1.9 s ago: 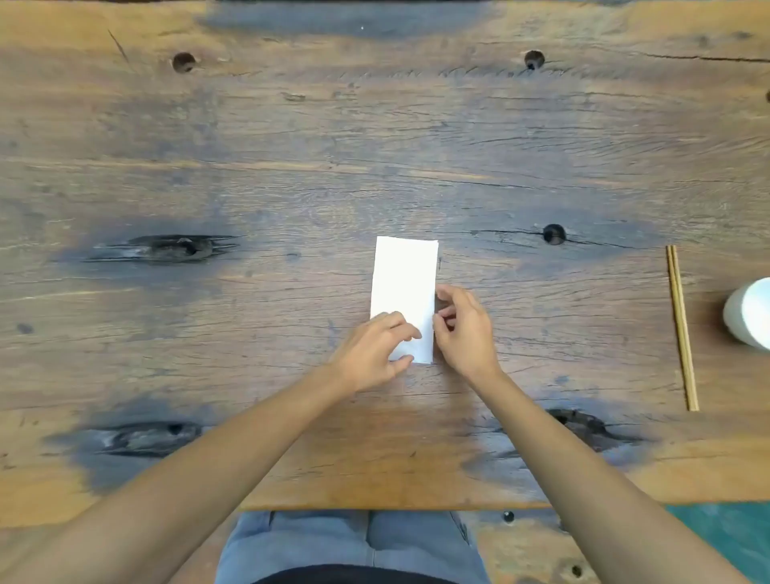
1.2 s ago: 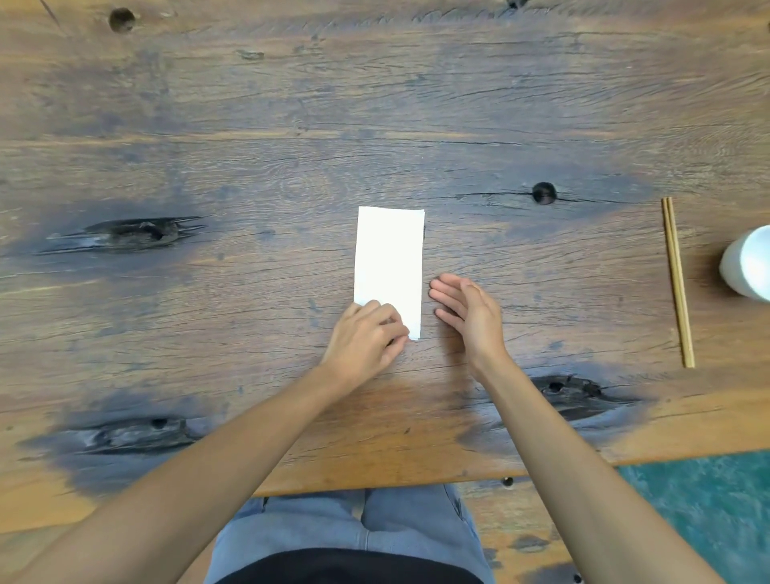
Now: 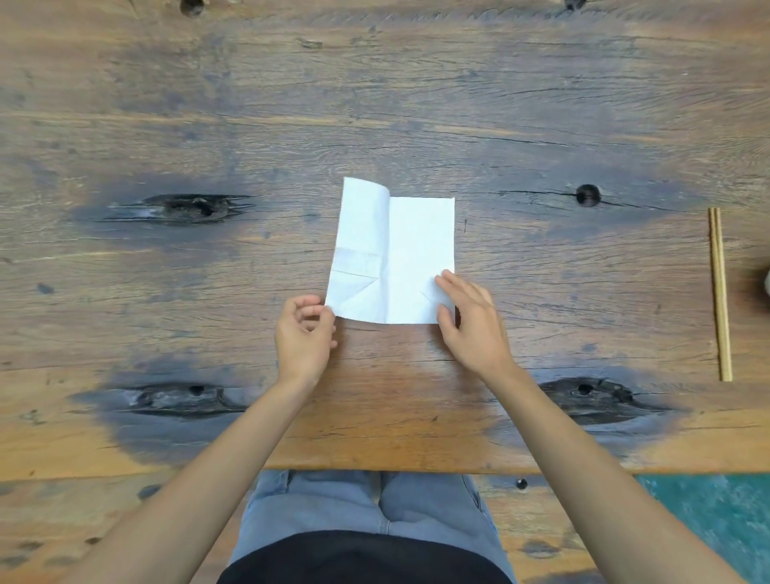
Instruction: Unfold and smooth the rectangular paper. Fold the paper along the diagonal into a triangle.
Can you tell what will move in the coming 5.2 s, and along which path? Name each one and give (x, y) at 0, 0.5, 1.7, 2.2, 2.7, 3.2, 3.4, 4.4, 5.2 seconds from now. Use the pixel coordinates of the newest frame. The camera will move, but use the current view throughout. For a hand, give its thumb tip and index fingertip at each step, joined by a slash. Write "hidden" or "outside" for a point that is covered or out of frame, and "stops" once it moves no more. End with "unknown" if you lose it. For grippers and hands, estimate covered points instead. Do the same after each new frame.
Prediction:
left hand: (325, 308)/(317, 299) (362, 279)/(353, 251) (377, 250)/(367, 209) (383, 252)/(371, 209) (382, 253)/(364, 208) (372, 247)/(362, 206) (363, 276)/(359, 234) (330, 214)/(302, 181) (330, 211)/(322, 193)
right hand: (444, 307)/(439, 278) (436, 276)/(437, 249) (405, 241)/(418, 202) (401, 250)/(417, 206) (402, 249)/(415, 209) (405, 242)/(416, 204) (400, 266)/(405, 226) (396, 289)/(399, 247) (395, 295)/(394, 265)

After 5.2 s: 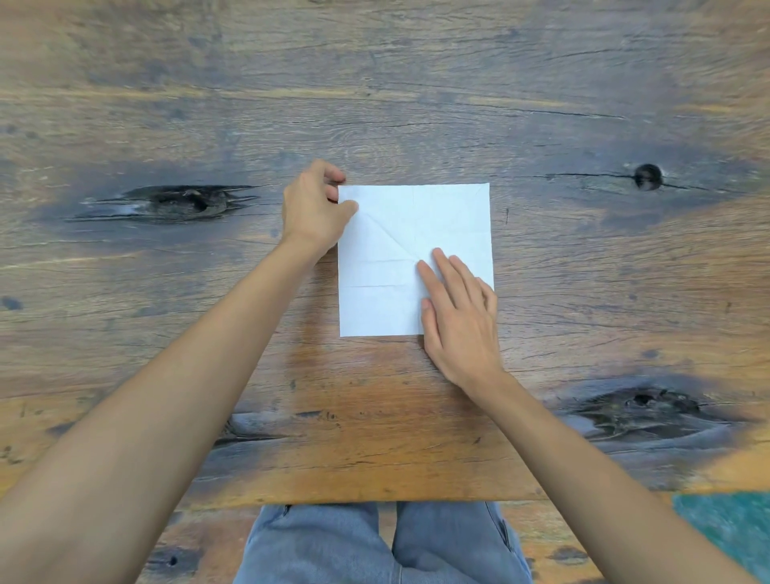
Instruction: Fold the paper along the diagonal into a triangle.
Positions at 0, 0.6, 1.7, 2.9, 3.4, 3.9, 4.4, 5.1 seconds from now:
white paper napkin: (416, 260) (434, 264) (455, 282) stops
left hand: (348, 202)/(338, 181) (406, 224)/(407, 210) (482, 322)/(489, 318) (478, 330)/(477, 335) (471, 335)/(474, 337) stops
right hand: (430, 300)/(426, 265) (481, 304)/(472, 279) (535, 336)/(530, 313) (498, 357)/(495, 349) stops

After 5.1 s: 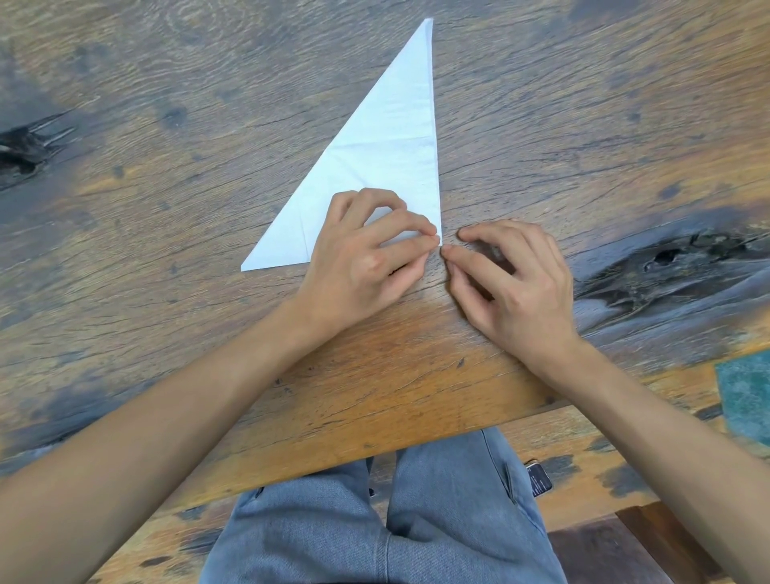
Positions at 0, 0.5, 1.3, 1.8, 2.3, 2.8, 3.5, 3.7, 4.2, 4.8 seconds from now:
white paper napkin: (373, 172) (373, 173) (386, 174) (389, 183) (390, 182) (385, 180) (382, 175) (384, 178) (375, 180) (369, 173)
left hand: (420, 233)/(427, 234) (424, 240)/(429, 237) (423, 153)/(423, 77) (444, 108)/(447, 31) (445, 112)/(449, 29) (442, 111)/(446, 34) (373, 177)/(378, 104) (365, 180)/(368, 107) (299, 194)/(291, 125) (405, 226)/(381, 162)
right hand: (461, 253)/(457, 243) (460, 256)/(454, 236) (461, 256)/(455, 240) (459, 254)/(454, 241) (460, 254)/(454, 240) (423, 269)/(426, 214) (423, 280)/(431, 216) stops

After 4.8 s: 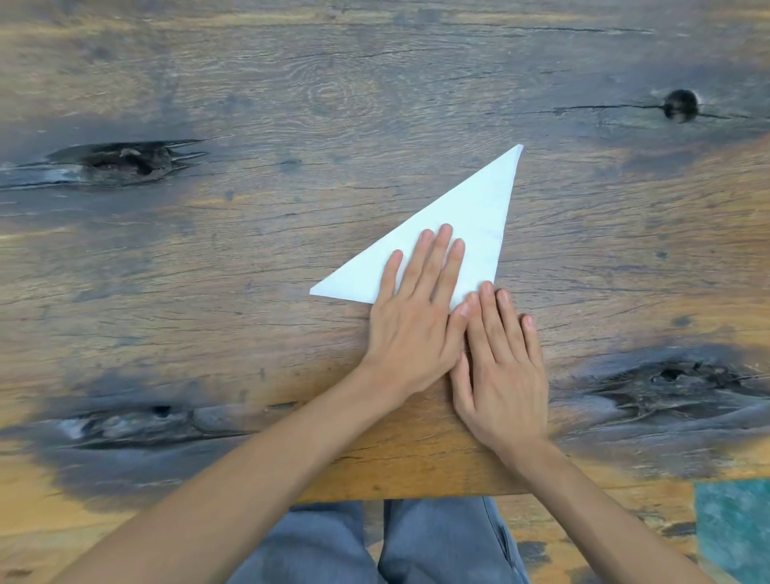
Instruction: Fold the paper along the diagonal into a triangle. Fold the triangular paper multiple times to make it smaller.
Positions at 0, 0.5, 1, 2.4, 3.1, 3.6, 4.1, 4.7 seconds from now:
white paper napkin: (438, 247) (441, 252) (446, 250) (449, 245) (456, 232) (463, 215) (467, 205) (480, 207)
left hand: (461, 298)/(451, 241) (413, 276)/(391, 217) (460, 277)/(429, 211) (430, 265)/(414, 208) (423, 267)/(416, 220) (437, 247)/(428, 200) (445, 234)/(430, 186) (448, 199)/(446, 145)
right hand: (466, 347)/(480, 295) (464, 348)/(479, 295) (478, 340)/(484, 288) (498, 197)/(503, 163) (502, 177)/(514, 164) (496, 190)/(498, 163) (489, 186)/(484, 174) (522, 162)/(521, 149)

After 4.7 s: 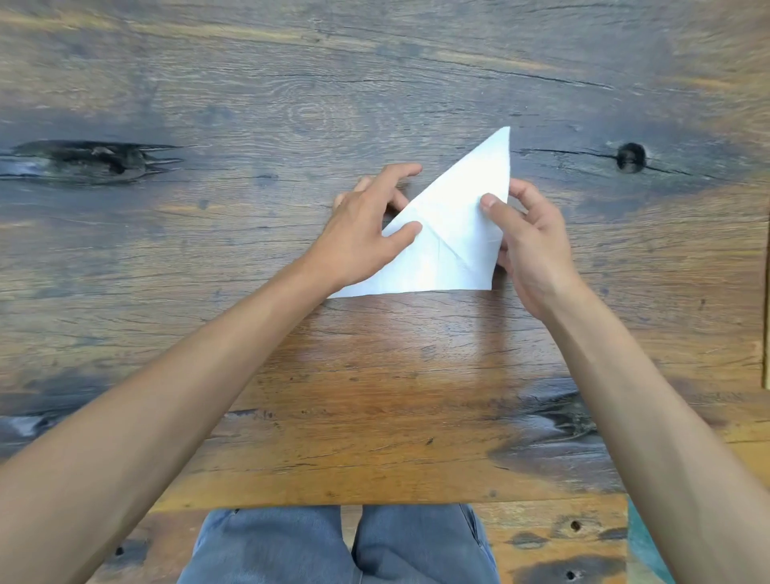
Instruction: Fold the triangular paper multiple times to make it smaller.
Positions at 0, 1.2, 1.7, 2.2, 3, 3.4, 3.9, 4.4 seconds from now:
white paper napkin: (443, 236) (404, 215) (401, 237) (409, 243) stops
left hand: (413, 226)/(416, 175) (374, 202)/(377, 183) (379, 189)/(378, 179) (373, 243)/(376, 209) (363, 292)/(358, 249) (362, 293)/(358, 259) (364, 310)/(355, 268) (361, 322)/(355, 270)
right hand: (483, 198)/(483, 186) (478, 246)/(479, 223) (481, 236)/(480, 237) (469, 240)/(472, 247) (432, 280)/(435, 233) (431, 279)/(430, 240) stops

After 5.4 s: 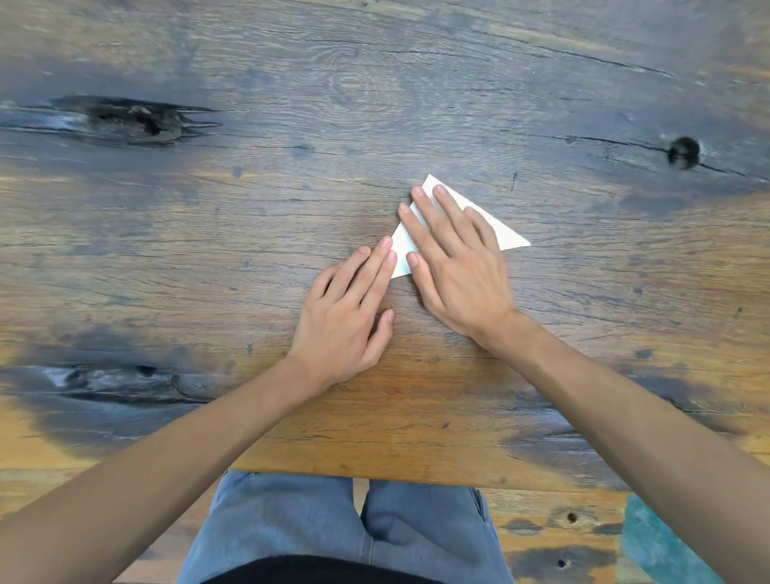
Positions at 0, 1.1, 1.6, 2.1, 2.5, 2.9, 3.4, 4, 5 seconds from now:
white paper napkin: (443, 232) (452, 232) (452, 232) (457, 231) (456, 233) (454, 229) (447, 221) (424, 238) (422, 233)
left hand: (387, 305)/(385, 250) (455, 237)/(449, 178) (452, 241)/(446, 180) (448, 240)/(444, 179) (448, 242)/(443, 181) (450, 242)/(443, 181) (418, 257)/(427, 229) (395, 245)/(412, 220) (381, 257)/(390, 237)
right hand: (414, 247)/(412, 199) (450, 250)/(447, 200) (454, 252)/(459, 197) (498, 246)/(519, 192) (488, 251)/(501, 201) (467, 242)/(496, 219) (489, 223)/(499, 214) (429, 281)/(428, 228) (410, 272)/(412, 245)

